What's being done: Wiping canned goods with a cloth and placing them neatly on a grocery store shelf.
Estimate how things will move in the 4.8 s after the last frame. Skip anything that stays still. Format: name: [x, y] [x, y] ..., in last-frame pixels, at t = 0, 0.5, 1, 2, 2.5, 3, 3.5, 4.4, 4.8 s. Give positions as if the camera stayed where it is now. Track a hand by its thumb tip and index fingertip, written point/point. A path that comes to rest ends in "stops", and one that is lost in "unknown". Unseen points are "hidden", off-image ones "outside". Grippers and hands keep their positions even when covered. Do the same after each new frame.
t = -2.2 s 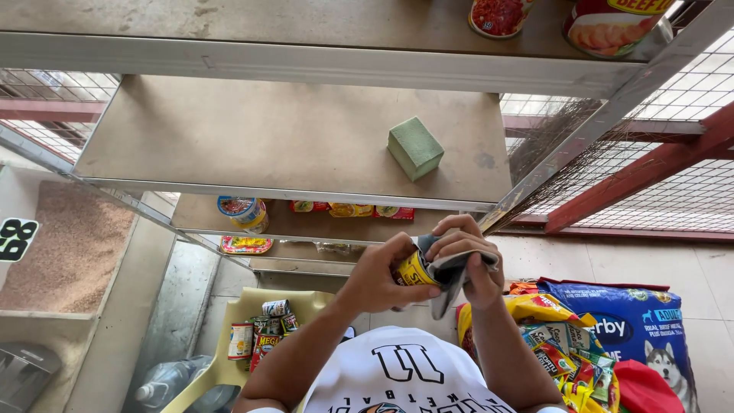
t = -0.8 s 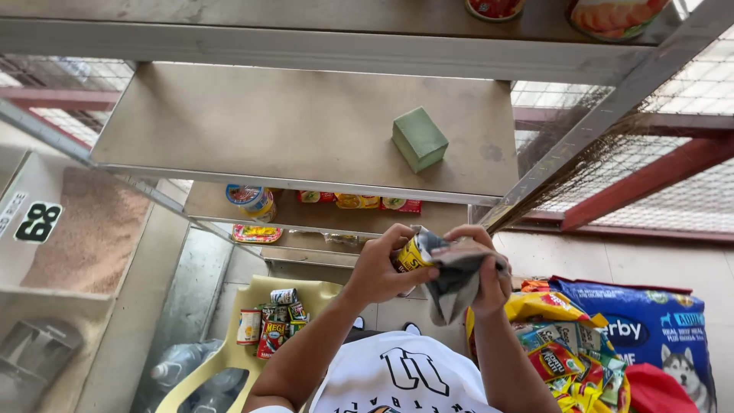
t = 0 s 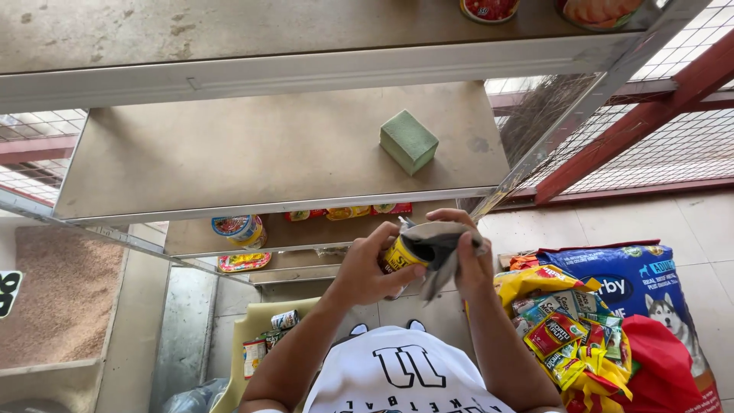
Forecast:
yellow and brown beef loaf can: [405, 255] [391, 260] [433, 274] [433, 263] [438, 271] [430, 263] [432, 263] [420, 257] [422, 244]
grey cloth: [442, 248] [437, 288] [480, 282] [476, 291] [475, 272] [475, 287] [476, 264] [447, 238] [439, 233]
left hand: [424, 275]/[409, 243] [414, 286]/[407, 252] [450, 311]/[450, 266] [457, 291]/[445, 252] [463, 297]/[450, 260] [456, 290]/[437, 253] [451, 287]/[440, 250] [423, 236]/[427, 231] [413, 215]/[426, 218]
right hand: [465, 244]/[423, 243] [474, 278]/[418, 266] [514, 283]/[468, 261] [522, 299]/[462, 267] [511, 285]/[458, 256] [512, 282]/[459, 267] [517, 252]/[466, 244] [438, 232]/[438, 216] [425, 283]/[431, 221]

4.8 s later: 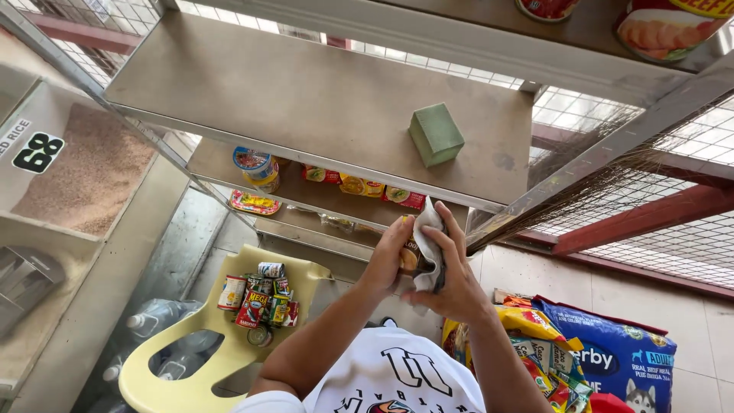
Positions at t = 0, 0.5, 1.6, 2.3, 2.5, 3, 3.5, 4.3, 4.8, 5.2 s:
yellow and brown beef loaf can: [412, 251] [413, 232] [430, 241] [425, 243] [423, 251] [432, 239] [427, 230] [401, 222] [396, 207] [405, 213]
grey cloth: [430, 245] [435, 259] [453, 270] [440, 279] [444, 272] [447, 264] [446, 254] [439, 242] [419, 251] [427, 233]
left hand: [414, 220]/[426, 228] [400, 210]/[417, 218] [427, 270]/[442, 223] [423, 272]/[438, 227] [422, 273]/[435, 232] [429, 258]/[438, 226] [428, 254]/[431, 210] [409, 251]/[401, 200] [397, 235]/[387, 187] [398, 233]/[392, 197]
right hand: [398, 288]/[427, 231] [403, 265]/[424, 244] [466, 244]/[459, 244] [462, 245]/[446, 235] [463, 233]/[461, 236] [465, 244]/[466, 243] [463, 233]/[454, 229] [432, 233]/[432, 240] [424, 235]/[422, 238] [411, 242]/[430, 220]

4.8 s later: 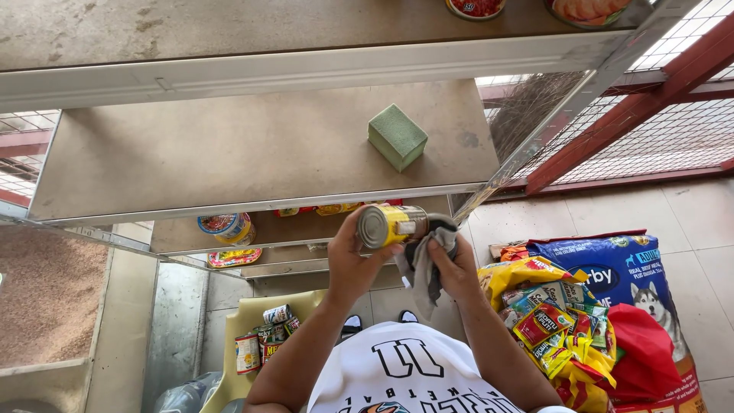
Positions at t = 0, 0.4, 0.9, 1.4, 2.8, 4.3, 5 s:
yellow and brown beef loaf can: [392, 225] [402, 226] [374, 237] [379, 246] [393, 244] [410, 231] [424, 240]
grey cloth: [429, 256] [430, 237] [416, 259] [426, 249] [422, 259] [415, 246] [435, 246]
left hand: [405, 251]/[375, 208] [403, 248]/[382, 213] [367, 226]/[375, 216] [375, 242]/[376, 220] [410, 268]/[386, 221] [395, 216]/[406, 205] [417, 216]/[431, 218]
right hand: [427, 239]/[427, 242] [419, 251]/[428, 223] [413, 271]/[410, 240] [431, 258]/[416, 234] [419, 239]/[416, 224] [396, 257]/[421, 209] [409, 259]/[432, 214]

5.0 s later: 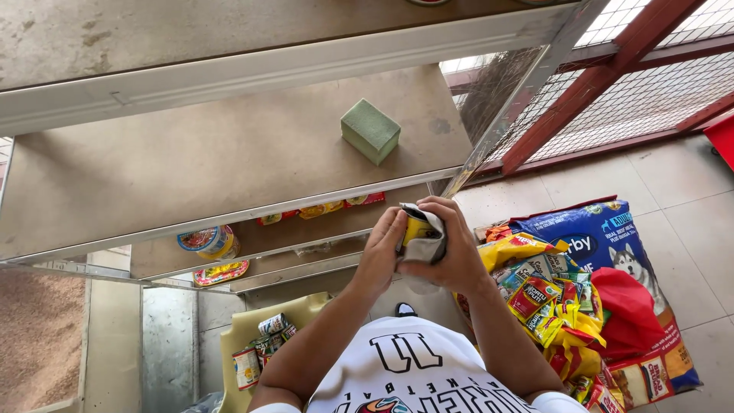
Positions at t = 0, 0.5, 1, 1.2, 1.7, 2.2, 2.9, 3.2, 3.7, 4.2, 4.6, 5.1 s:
yellow and brown beef loaf can: [415, 235] [409, 233] [409, 237] [412, 257] [409, 261] [409, 257] [377, 238] [385, 249] [392, 237] [397, 225] [403, 224] [401, 241]
grey cloth: [427, 240] [434, 222] [422, 237] [434, 230] [429, 236] [438, 234] [397, 230] [407, 227] [415, 232] [411, 235] [413, 230] [428, 225]
left hand: [405, 212]/[420, 212] [387, 204]/[404, 206] [395, 206]/[408, 216] [402, 215]/[415, 220] [403, 213]/[418, 226] [399, 217]/[409, 223] [353, 206]/[379, 213] [365, 207]/[388, 225] [397, 205]/[411, 229] [375, 194]/[393, 198] [385, 198]/[403, 205] [387, 206]/[400, 215]
right hand: [402, 256]/[420, 208] [428, 239]/[445, 197] [403, 249]/[421, 207] [415, 233]/[429, 208] [412, 239]/[425, 214] [425, 231]/[431, 215] [398, 247]/[404, 189] [388, 252]/[401, 197] [400, 232]/[415, 199] [398, 251]/[428, 191] [386, 253]/[411, 190] [406, 225]/[417, 205]

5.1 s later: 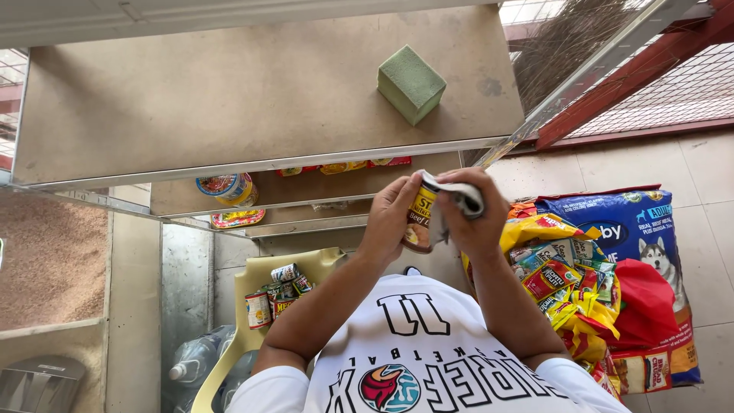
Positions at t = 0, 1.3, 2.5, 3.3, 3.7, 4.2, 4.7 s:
yellow and brown beef loaf can: [422, 216] [412, 215] [423, 224] [461, 226] [456, 229] [436, 212] [422, 225]
grey cloth: [455, 202] [444, 201] [453, 207] [503, 193] [480, 211] [464, 205] [447, 194]
left hand: [411, 176]/[424, 187] [408, 177]/[420, 183] [424, 184]/[429, 190] [457, 197]/[459, 196] [443, 200]/[458, 203] [437, 192]/[440, 190] [420, 183]/[433, 180]
right hand: [431, 200]/[446, 179] [427, 204]/[440, 174] [433, 213]/[443, 179] [495, 188]/[506, 167] [467, 209]/[476, 186] [441, 225]/[459, 178] [432, 192]/[443, 165]

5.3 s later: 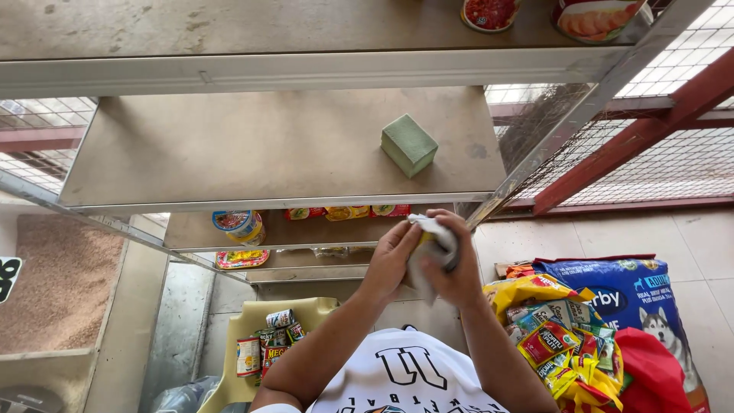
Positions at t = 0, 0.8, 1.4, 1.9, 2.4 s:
yellow and brown beef loaf can: [425, 245] [421, 263] [428, 247] [450, 246] [445, 242]
grey cloth: [435, 250] [459, 230] [447, 253] stops
left hand: [419, 226]/[431, 221] [428, 238]/[427, 229] [440, 240]/[431, 221] unknown
right hand: [421, 256]/[441, 218] [456, 225]/[477, 207] [427, 264]/[442, 232] [459, 248]/[468, 225] [453, 242]/[461, 220]

